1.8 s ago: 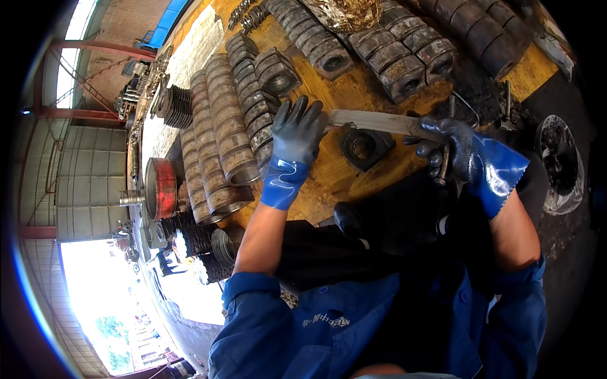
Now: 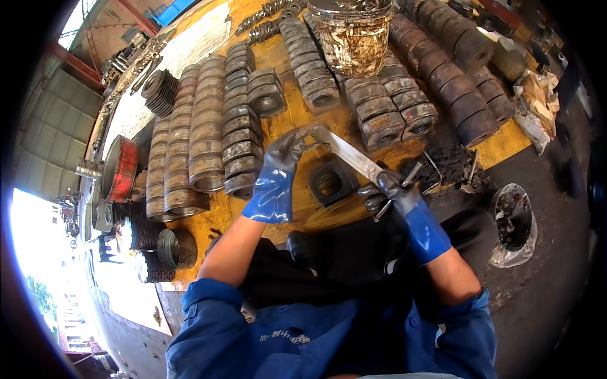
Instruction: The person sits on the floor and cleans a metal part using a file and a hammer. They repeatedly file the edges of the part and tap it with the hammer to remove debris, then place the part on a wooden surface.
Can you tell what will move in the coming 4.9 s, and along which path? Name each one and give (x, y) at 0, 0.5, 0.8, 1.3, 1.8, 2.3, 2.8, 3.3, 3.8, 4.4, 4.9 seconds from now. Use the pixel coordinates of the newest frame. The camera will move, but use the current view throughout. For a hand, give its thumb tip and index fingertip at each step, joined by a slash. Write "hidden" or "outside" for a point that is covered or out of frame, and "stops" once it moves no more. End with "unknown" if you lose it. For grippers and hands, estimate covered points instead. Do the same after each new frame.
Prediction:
long flat metal scraper blade with crossbar: (355, 158) (338, 148) (347, 150) (323, 163) (342, 165) (337, 165) (332, 166) (338, 164) (344, 154) (344, 156) (352, 154)
thin metal ring: (312, 136) (321, 130) (326, 126) (299, 144) (296, 148) (294, 152) (300, 159) (305, 156) (303, 148) (300, 138) (303, 133)
left hand: (303, 144)/(303, 131) (260, 137)/(259, 124) (334, 102)/(318, 94) (305, 132)/(298, 124) (311, 121)/(299, 120) (286, 150)/(283, 150) (293, 153)/(290, 156) (298, 151)/(294, 153) (297, 142)/(294, 147) (293, 135)/(293, 139) (295, 140)/(293, 132)
right hand: (378, 173)/(366, 174) (361, 177)/(355, 158) (370, 166)/(356, 157) (346, 172)/(336, 165) (367, 178)/(359, 166) (375, 193)/(359, 173) (372, 192)/(354, 173) (371, 187)/(361, 175) (380, 175)/(370, 166) (367, 181)/(363, 177) (375, 169)/(368, 173)

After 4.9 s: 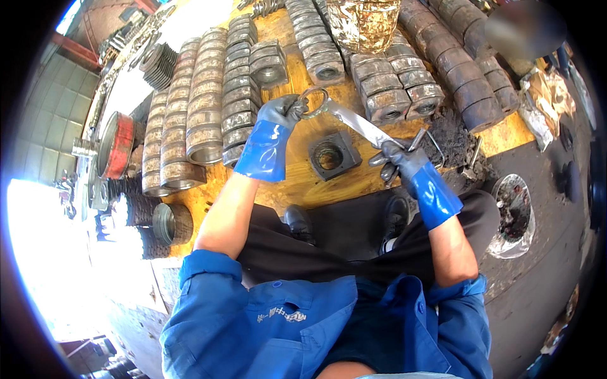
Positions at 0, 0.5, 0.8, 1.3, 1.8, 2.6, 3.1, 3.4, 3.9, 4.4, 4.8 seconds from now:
long flat metal scraper blade with crossbar: (362, 126) (363, 134) (358, 135) (350, 130) (348, 129) (358, 131) (362, 128) (367, 121) (369, 116) (364, 116) (463, 61)
thin metal ring: (312, 102) (320, 107) (318, 107) (311, 95) (309, 88) (304, 86) (305, 88) (306, 92) (300, 83) (307, 98) (321, 96)
left hand: (303, 108)/(302, 101) (305, 114)/(304, 103) (300, 115)/(302, 104) (295, 97)/(302, 91) (294, 100)/(301, 91) (300, 104)/(303, 92) (293, 94)/(300, 91) (297, 103)/(301, 100) (292, 95)/(299, 90) (295, 105)/(300, 100) (309, 107)/(315, 99)
right hand: (385, 143)/(378, 147) (400, 137)/(390, 144) (399, 139)/(389, 147) (398, 138)/(392, 143) (394, 136)/(385, 147) (402, 139)/(393, 146) (411, 134)/(397, 145) (414, 132)/(397, 138) (414, 136)/(393, 141) (413, 136)/(389, 146) (489, 116)/(469, 104)

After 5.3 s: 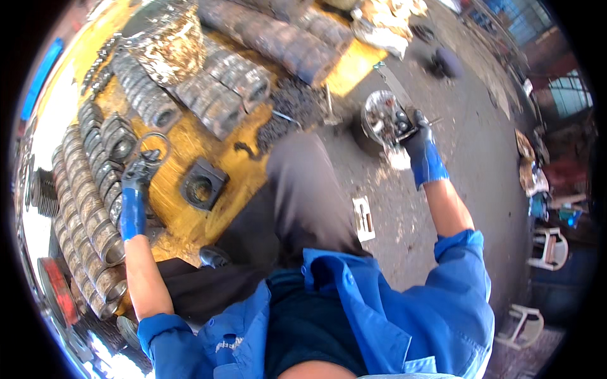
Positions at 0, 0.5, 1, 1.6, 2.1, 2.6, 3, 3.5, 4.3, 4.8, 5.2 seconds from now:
long flat metal scraper blade with crossbar: (396, 89) (394, 148) (413, 164) (411, 175) (345, 16) (161, 151) (166, 153) (171, 155) (186, 152) (180, 157) (193, 141)
thin metal ring: (153, 149) (156, 148) (167, 148) (149, 151) (137, 135) (126, 161) (145, 160) (154, 163) (147, 150) (137, 155) (146, 142)
left hand: (152, 165)/(152, 157) (158, 157)/(161, 150) (161, 176)/(164, 171) (145, 164)/(147, 157) (134, 151)/(138, 143) (121, 172)/(127, 165) (140, 170)/(144, 168) (145, 171)/(148, 166) (144, 162)/(143, 157) (136, 166)/(136, 156) (138, 162)/(137, 151)
right hand: (418, 111)/(406, 111) (400, 166)/(400, 162) (421, 180)/(419, 176) (425, 192)/(417, 190) (385, 53)/(364, 55) (203, 159)/(194, 146) (229, 157)/(191, 148) (233, 159)/(198, 147) (210, 168)/(210, 169) (203, 156)/(198, 170) (231, 126)/(225, 144)

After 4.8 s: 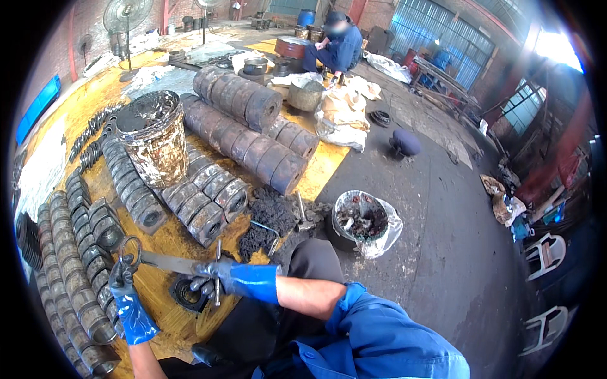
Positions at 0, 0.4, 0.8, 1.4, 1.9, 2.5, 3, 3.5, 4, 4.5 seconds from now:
long flat metal scraper blade with crossbar: (173, 264) (186, 252) (177, 266) (176, 268) (184, 259) (186, 265) (175, 278) (186, 239) (179, 236) (176, 256)
thin metal ring: (130, 254) (142, 247) (139, 252) (131, 249) (137, 253) (154, 274) (156, 279) (151, 265) (148, 257) (123, 244)
left hand: (129, 264)/(129, 255) (135, 263)/(133, 252) (129, 265)/(133, 260) (128, 261)/(131, 253) (132, 265)/(134, 258) (148, 278)/(151, 275) (153, 280)/(155, 282) (145, 273)/(148, 269) (141, 268)/(145, 262) (120, 256)/(124, 248)
right hand: (194, 265)/(189, 277) (219, 242)/(214, 256) (210, 246)/(206, 261) (207, 252)/(200, 268) (217, 236)/(210, 256) (208, 257)/(209, 262) (223, 284)/(195, 281) (212, 247)/(208, 242) (211, 245)/(203, 242) (212, 250)/(206, 257)

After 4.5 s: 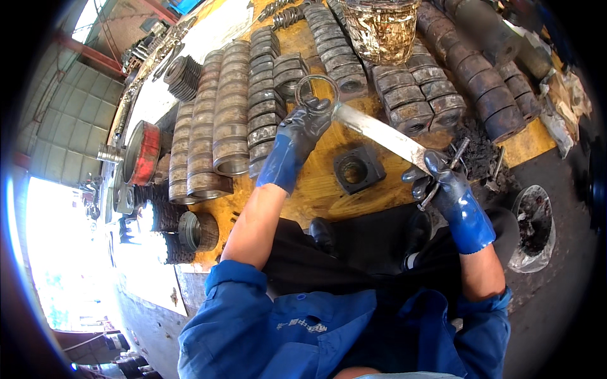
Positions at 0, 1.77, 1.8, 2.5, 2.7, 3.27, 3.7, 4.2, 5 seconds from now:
long flat metal scraper blade with crossbar: (383, 135) (371, 140) (370, 139) (388, 129) (385, 131) (383, 141) (387, 104) (362, 101) (350, 95)
thin metal ring: (317, 96) (334, 107) (334, 108) (334, 112) (325, 117) (334, 129) (300, 101) (359, 91) (377, 59)
left hand: (306, 106)/(316, 100) (328, 121)/(333, 115) (329, 122)/(334, 115) (327, 113)/(334, 113) (320, 122)/(326, 118) (322, 133)/(321, 125) (319, 117)/(325, 103) (353, 113)/(359, 97) (349, 95)/(360, 85)
right hand: (430, 153)/(413, 154) (418, 156)/(400, 162) (419, 156)/(400, 161) (437, 156)/(417, 152) (432, 150)/(414, 152) (429, 151)/(413, 157) (439, 147)/(414, 140) (403, 147)/(385, 139) (378, 160)/(368, 154)

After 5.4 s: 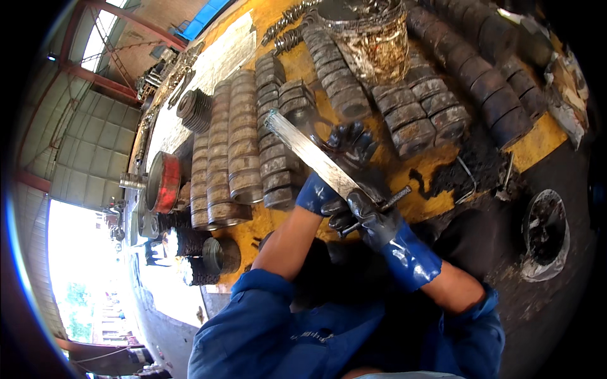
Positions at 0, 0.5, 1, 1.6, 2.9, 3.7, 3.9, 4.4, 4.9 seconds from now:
long flat metal scraper blade with crossbar: (313, 156) (395, 93) (430, 75) (572, 132) (521, 273) (528, 288) (557, 296) (400, 176) (383, 209)
thin metal ring: (324, 135) (337, 49) outside hidden hidden hidden hidden hidden hidden
left hand: (332, 130)/(343, 130) (331, 96)/(338, 92) (298, 92)/(314, 90) (264, 229)/(274, 227) (274, 256)/(283, 255) (232, 293)/(239, 294) (218, 245)/(226, 241) (304, 160)/(307, 147) (354, 230)/(348, 222)
right hand: (351, 200)/(346, 192) (433, 144)/(408, 142) (458, 129)/(436, 125) (568, 183)/(560, 169) (510, 299)/(514, 289) (521, 312)/(518, 307) (551, 308)/(551, 300) (423, 198)/(421, 187) (404, 237)/(398, 220)

